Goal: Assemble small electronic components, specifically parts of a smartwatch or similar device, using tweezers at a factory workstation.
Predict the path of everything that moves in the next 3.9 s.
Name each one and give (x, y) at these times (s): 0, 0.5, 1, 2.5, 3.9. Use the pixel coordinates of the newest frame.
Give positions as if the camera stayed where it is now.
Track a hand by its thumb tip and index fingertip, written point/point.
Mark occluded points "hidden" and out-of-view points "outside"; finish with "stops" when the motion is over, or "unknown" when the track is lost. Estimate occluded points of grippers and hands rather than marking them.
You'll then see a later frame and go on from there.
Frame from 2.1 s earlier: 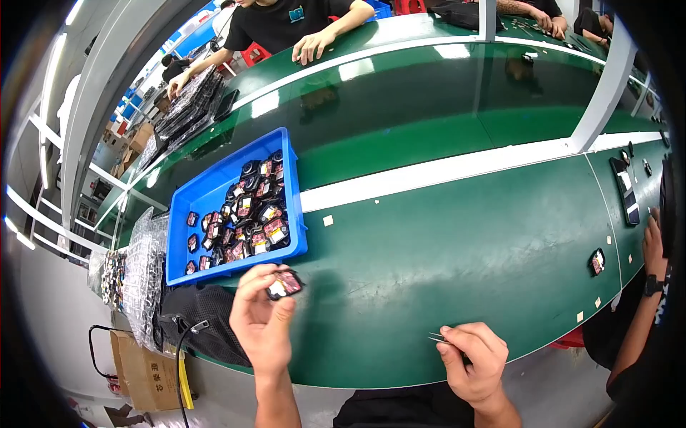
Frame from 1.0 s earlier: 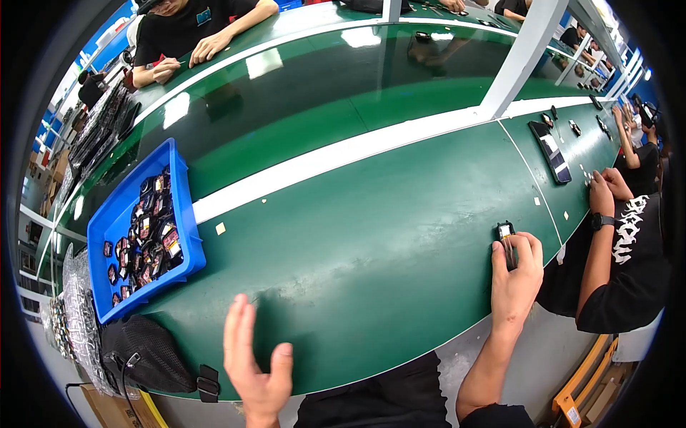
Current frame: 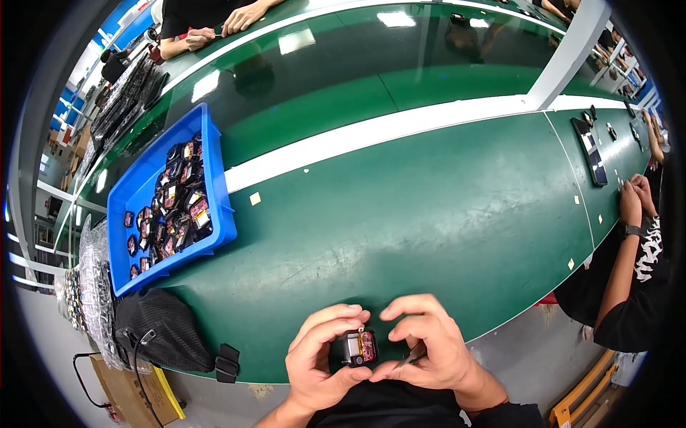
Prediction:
metal tweezers: (407, 361) (383, 336) (371, 334) (369, 335) (384, 330)
open black smartwatch module: (360, 347) (344, 341) (351, 345) (350, 346) (234, 313)
left hand: (377, 371)/(356, 317) (360, 371)/(329, 316) (363, 377)/(336, 320) (363, 369)/(339, 319) (243, 343)/(215, 285)
right hand: (372, 365)/(388, 337) (378, 339)/(384, 321) (378, 341)/(386, 330) (381, 338)/(387, 333) (386, 332)/(393, 326)

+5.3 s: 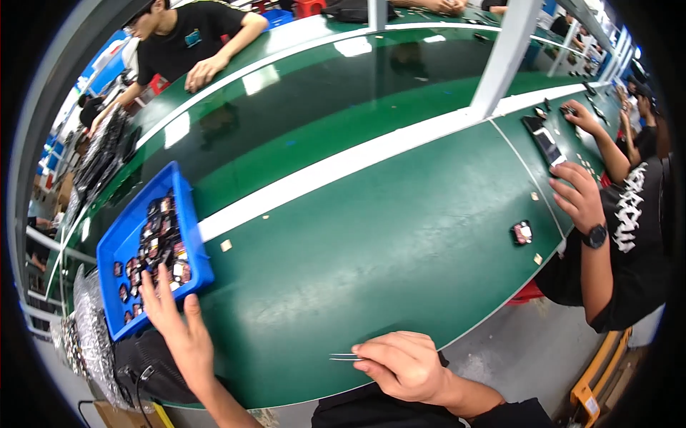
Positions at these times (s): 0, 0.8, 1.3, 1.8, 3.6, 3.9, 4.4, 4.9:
metal tweezers: (348, 357) (475, 272) (366, 375) (351, 344) (337, 345) stops
open black smartwatch module: (521, 232) (465, 259) (329, 361) (311, 346) (314, 350) stops
left hand: (188, 294)/(163, 269) (344, 378)/(324, 342) (323, 375)/(325, 330) (317, 372)/(300, 330) (326, 375)/(302, 332) (326, 376)/(304, 332) (330, 377)/(306, 331) (333, 378)/(305, 335)
right hand: (358, 358)/(362, 347) (458, 270)/(471, 255) (342, 386)/(345, 349) (347, 362)/(347, 333) (353, 351)/(351, 341) stops

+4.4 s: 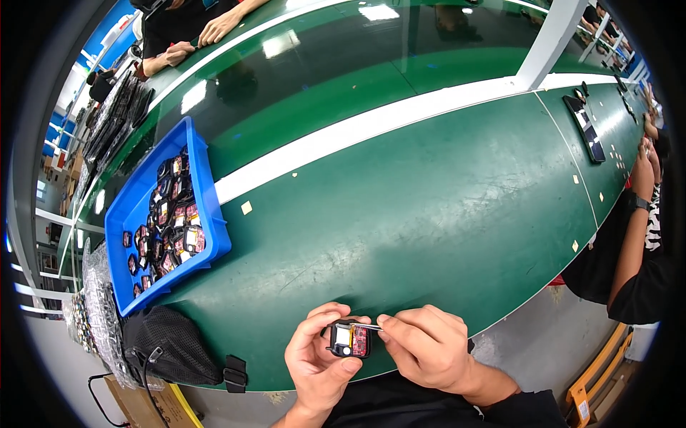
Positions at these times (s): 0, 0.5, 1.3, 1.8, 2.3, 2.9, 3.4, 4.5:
metal tweezers: (369, 326) (366, 325) (424, 342) (427, 333) (436, 326) (428, 327) (384, 336) (364, 348)
open black smartwatch module: (350, 339) (350, 338) (382, 357) (389, 359) (183, 282) hidden hidden hidden
left hand: (359, 365)/(333, 310) (362, 364)/(332, 314) (396, 375)/(369, 350) (399, 374)/(375, 351) (203, 294)/(166, 273) (183, 266)/(160, 256) (379, 351)/(359, 327) (368, 348)/(361, 338)
right hand: (386, 331)/(384, 320) (386, 330)/(382, 321) (396, 352)/(388, 327) (399, 355)/(394, 330) (397, 346)/(397, 317) (397, 341)/(395, 318) (382, 342)/(374, 322) (375, 353)/(376, 334)

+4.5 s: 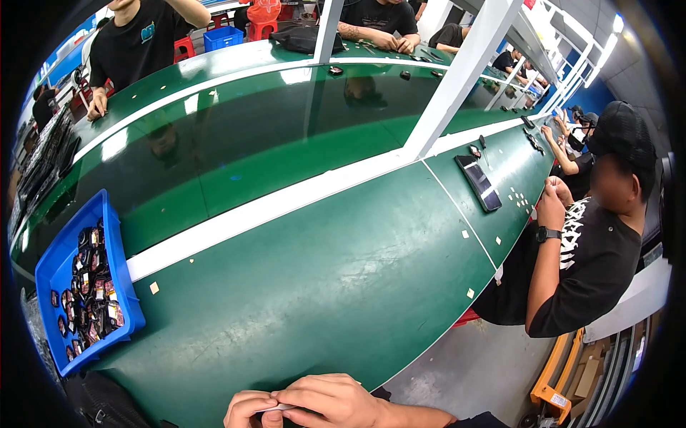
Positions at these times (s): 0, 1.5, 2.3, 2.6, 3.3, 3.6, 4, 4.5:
left hand: (277, 407)/(270, 400) (275, 405)/(235, 384) (274, 405)/(241, 391) (271, 407)/(240, 396) (264, 409)/(228, 400) (270, 408)/(238, 397) (266, 408)/(233, 397) (272, 406)/(238, 394)

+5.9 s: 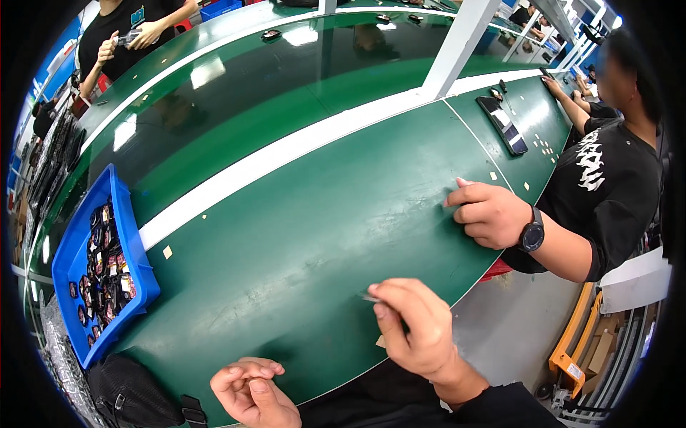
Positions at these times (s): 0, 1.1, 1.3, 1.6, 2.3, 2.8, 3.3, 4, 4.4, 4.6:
metal tweezers: (372, 299) (375, 345) (343, 421) (347, 426) (322, 383) (350, 376) (315, 344) (299, 356) stops
open black smartwatch module: hidden (343, 313) (302, 389) (303, 397) (276, 356) (292, 360) (272, 366) (283, 370) stops
left hand: (255, 380)/(233, 363) (277, 376)/(269, 363) (277, 368)/(284, 359) (278, 407)/(320, 364) (252, 374)/(266, 351) (301, 384)/(266, 334) (279, 393)/(256, 341) (300, 397)/(269, 343) stops
right hand: (378, 307)/(377, 289) (344, 335)/(354, 313) (320, 388)/(305, 396) (318, 392)/(297, 399) (308, 382)/(295, 346) (310, 380)/(299, 337) (319, 357)/(309, 332) (318, 359)/(316, 350) stops

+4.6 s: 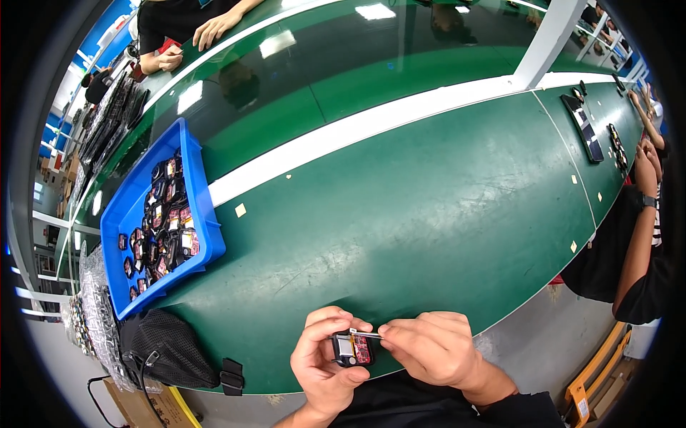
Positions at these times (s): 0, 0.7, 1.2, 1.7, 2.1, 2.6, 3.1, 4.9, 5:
metal tweezers: (369, 335) (370, 335) (365, 335) (368, 332) (367, 330) (374, 325) (378, 324) (365, 366) (366, 366)
open black smartwatch module: (353, 349) (352, 349) (351, 348) (355, 346) (355, 344) (339, 344) (173, 272) hidden hidden
left hand: (367, 380)/(343, 318) (359, 380)/(342, 318) (368, 378)/(340, 316) (366, 373)/(343, 313) (370, 372)/(343, 312) (357, 372)/(326, 319) (186, 279)/(160, 273) (373, 377)/(349, 360) (369, 381)/(347, 357)
right hand: (387, 338)/(387, 329) (387, 339)/(389, 331) (387, 337)/(383, 331) (386, 336)/(384, 327) (389, 334)/(382, 326) (386, 333)/(390, 323) (385, 331)/(389, 322) (376, 363)/(376, 351) (377, 363)/(377, 350)

